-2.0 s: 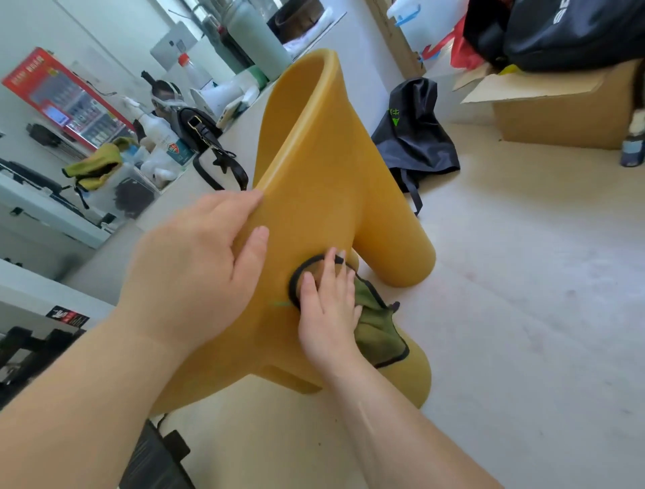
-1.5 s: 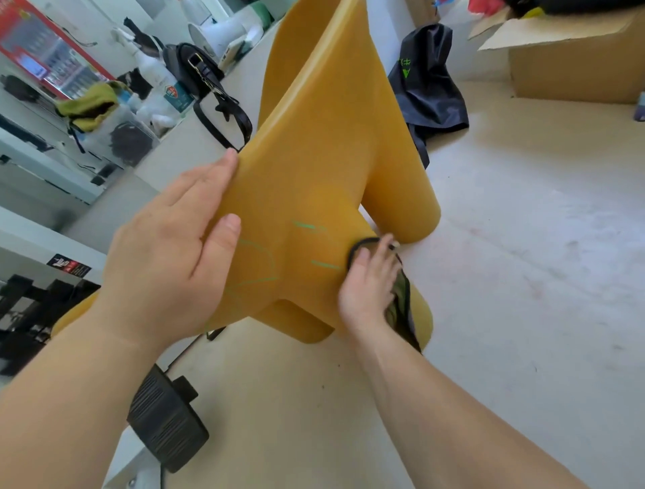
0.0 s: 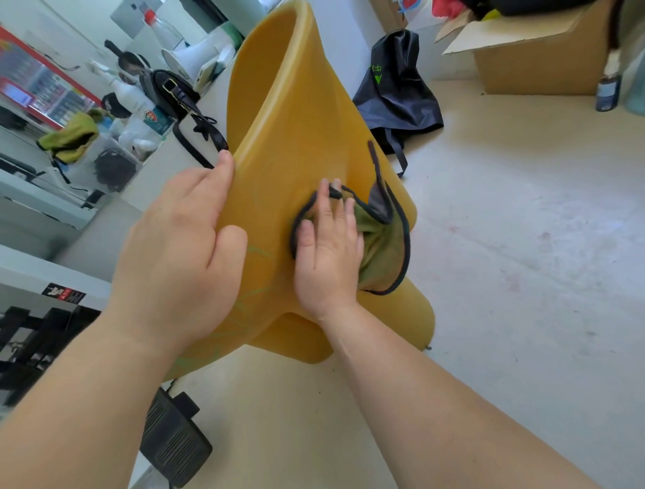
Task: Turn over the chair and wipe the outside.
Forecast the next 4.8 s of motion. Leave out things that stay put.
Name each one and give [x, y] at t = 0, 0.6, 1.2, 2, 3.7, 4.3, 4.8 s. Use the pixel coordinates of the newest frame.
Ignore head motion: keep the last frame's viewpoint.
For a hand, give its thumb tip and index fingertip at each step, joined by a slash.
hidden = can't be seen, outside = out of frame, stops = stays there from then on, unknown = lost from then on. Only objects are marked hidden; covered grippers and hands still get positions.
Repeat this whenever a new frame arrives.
yellow plastic chair: [282, 192] [284, 196] [278, 206] [280, 187] [266, 208] [273, 180] [266, 214]
olive green rag with black trim: [370, 237] [376, 267] [367, 268] [281, 263] [336, 271] [346, 259] [406, 276]
left hand: [225, 224]/[225, 148] [225, 226]/[222, 154] [203, 211]/[231, 145] [160, 213]/[224, 166] [184, 229]/[229, 173] [255, 235]/[206, 171] [363, 289]/[371, 238]
right hand: [311, 218]/[327, 178] [312, 233]/[335, 197] [315, 223]/[345, 198] [222, 250]/[279, 200] [260, 252]/[295, 202] [263, 232]/[285, 182] [367, 244]/[361, 223]

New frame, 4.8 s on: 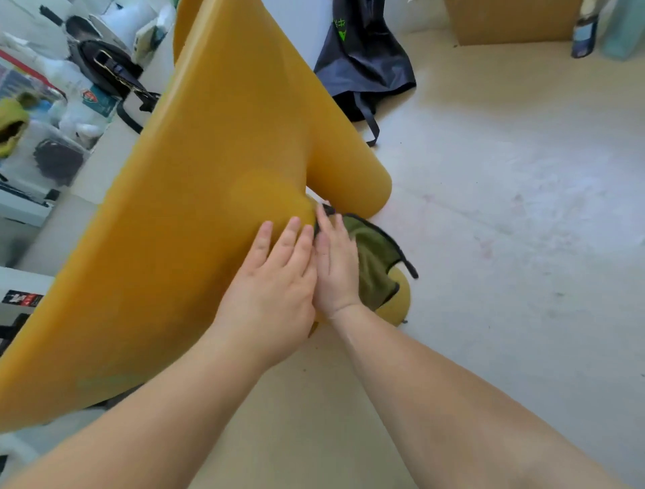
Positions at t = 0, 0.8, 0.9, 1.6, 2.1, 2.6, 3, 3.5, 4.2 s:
yellow plastic chair: [222, 192] [222, 192] [222, 192] [222, 192] [222, 192] [222, 192] [245, 221] [253, 248] [254, 249]
olive green rag with black trim: [370, 257] [374, 266] [369, 263] [224, 346] [185, 382] [215, 375] [157, 453] [165, 486] [78, 466]
left hand: [318, 280]/[324, 223] [288, 293]/[298, 259] [282, 314]/[290, 282] [94, 460]/outside [172, 429]/[173, 413] [214, 372]/[221, 366] [178, 402]/[169, 386] [134, 476]/outside [70, 469]/[94, 452]
right hand: [326, 228]/[321, 204] [338, 241]/[342, 216] [340, 237]/[354, 214] [171, 359]/[197, 294] [207, 402]/[123, 382] [238, 393]/[175, 376] [36, 363]/outside outside outside

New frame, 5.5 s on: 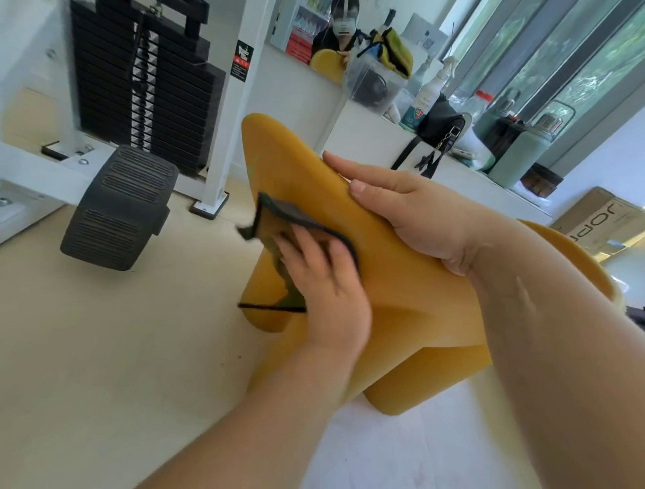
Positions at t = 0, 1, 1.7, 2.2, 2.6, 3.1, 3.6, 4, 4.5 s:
yellow plastic chair: [408, 292] [386, 287] [373, 295] [371, 302] [366, 304] [375, 303] [383, 306] [373, 302] [376, 313]
olive green rag with black trim: [287, 247] [231, 201] [226, 218] [203, 212] [217, 218] [229, 205] [211, 289] [210, 278] [189, 227]
left hand: [336, 237]/[289, 213] [265, 149]/[250, 151] [257, 187]/[235, 169] [221, 177]/[215, 167] [242, 206]/[218, 173] [250, 202]/[216, 162] [263, 211]/[225, 175] [213, 178]/[217, 181] [215, 125]/[231, 105]
right hand: [342, 176]/[320, 153] [388, 203]/[356, 189] [359, 204]/[329, 212] [269, 160]/[263, 157] [268, 159]/[259, 152] [270, 162]/[262, 144] [281, 179]/[271, 163] [271, 160]/[279, 186] [263, 143]/[282, 185]

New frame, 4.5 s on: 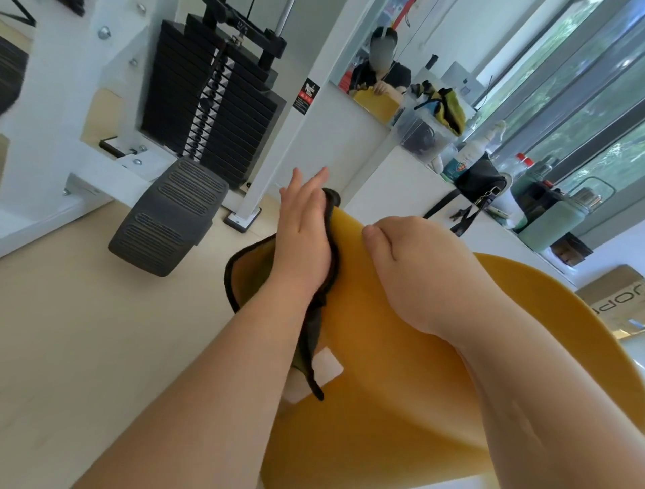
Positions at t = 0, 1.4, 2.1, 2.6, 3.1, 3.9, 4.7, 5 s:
yellow plastic chair: [413, 373] [389, 353] [398, 330] [358, 234] [443, 342] [499, 372] [533, 287] [526, 303]
olive green rag with black trim: [267, 272] [263, 292] [338, 282] [353, 334] [323, 296] [407, 337] [448, 297] [522, 425]
left hand: [314, 186]/[325, 165] [289, 216]/[297, 222] [309, 236]/[292, 221] [384, 257]/[348, 234] [352, 221]/[321, 202] [443, 279]/[391, 252] [519, 369]/[489, 348] [597, 449]/[574, 445]
right hand: [369, 221]/[371, 256] [344, 218]/[358, 238] [345, 194]/[359, 211] [342, 158]/[357, 170] [475, 305]/[458, 265] [561, 334]/[536, 357] [555, 349]/[541, 379] [607, 415]/[607, 428]

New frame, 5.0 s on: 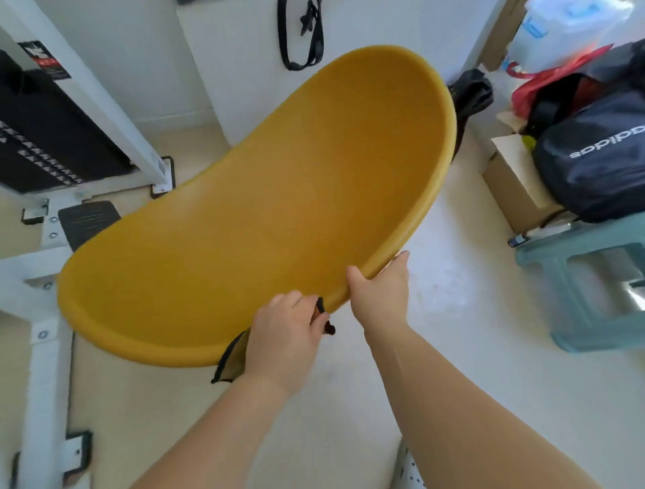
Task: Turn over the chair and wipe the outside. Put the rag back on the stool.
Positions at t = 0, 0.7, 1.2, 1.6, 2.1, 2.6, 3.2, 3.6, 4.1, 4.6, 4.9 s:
yellow plastic chair: [277, 222] [360, 250] [355, 271] [333, 260] [287, 211] [286, 188] [271, 139] [272, 115] [279, 98] stops
olive green rag with black trim: [239, 353] [468, 286] [375, 212] [335, 180] [271, 134] [241, 130] [230, 71] [212, 61] [232, 58] [260, 12] outside
left hand: [323, 312]/[317, 312] [421, 228]/[412, 240] [392, 171]/[408, 160] [396, 153]/[380, 141] [289, 90]/[273, 89] [253, 87]/[238, 86] [231, 29]/[216, 33] [222, 16]/[207, 20] [229, 34]/[225, 31] outside [309, 9]/outside
right hand: [353, 268]/[387, 253] [483, 236]/[472, 187] [425, 231]/[462, 190] [411, 193]/[458, 173] [327, 123]/[349, 83] [300, 105]/[305, 67] [289, 72]/[277, 26] [275, 61]/[269, 12] [261, 50]/[272, 22] [271, 9]/[277, 19] outside

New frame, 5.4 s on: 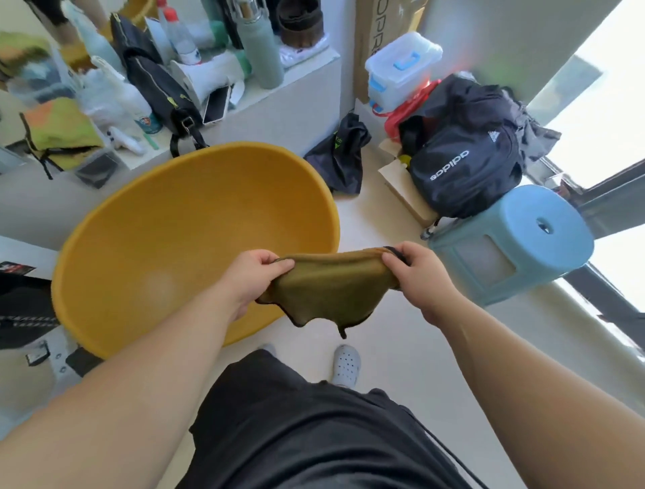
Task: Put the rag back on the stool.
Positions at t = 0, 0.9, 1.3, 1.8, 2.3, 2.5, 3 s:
olive green rag with black trim: [331, 285] [367, 251] [460, 224] [559, 208] [605, 177] [612, 159] [595, 207]
left hand: [293, 263]/[286, 270] [318, 233]/[323, 213] [404, 236]/[418, 219] [497, 172]/[497, 175] [560, 146]/[570, 150] [602, 142]/[608, 152] [596, 187]/[598, 192]
right hand: [384, 252]/[383, 261] [440, 249]/[434, 230] [526, 238]/[522, 219] [625, 244]/[634, 249] outside [632, 152]/[632, 157] [613, 205]/[594, 205]

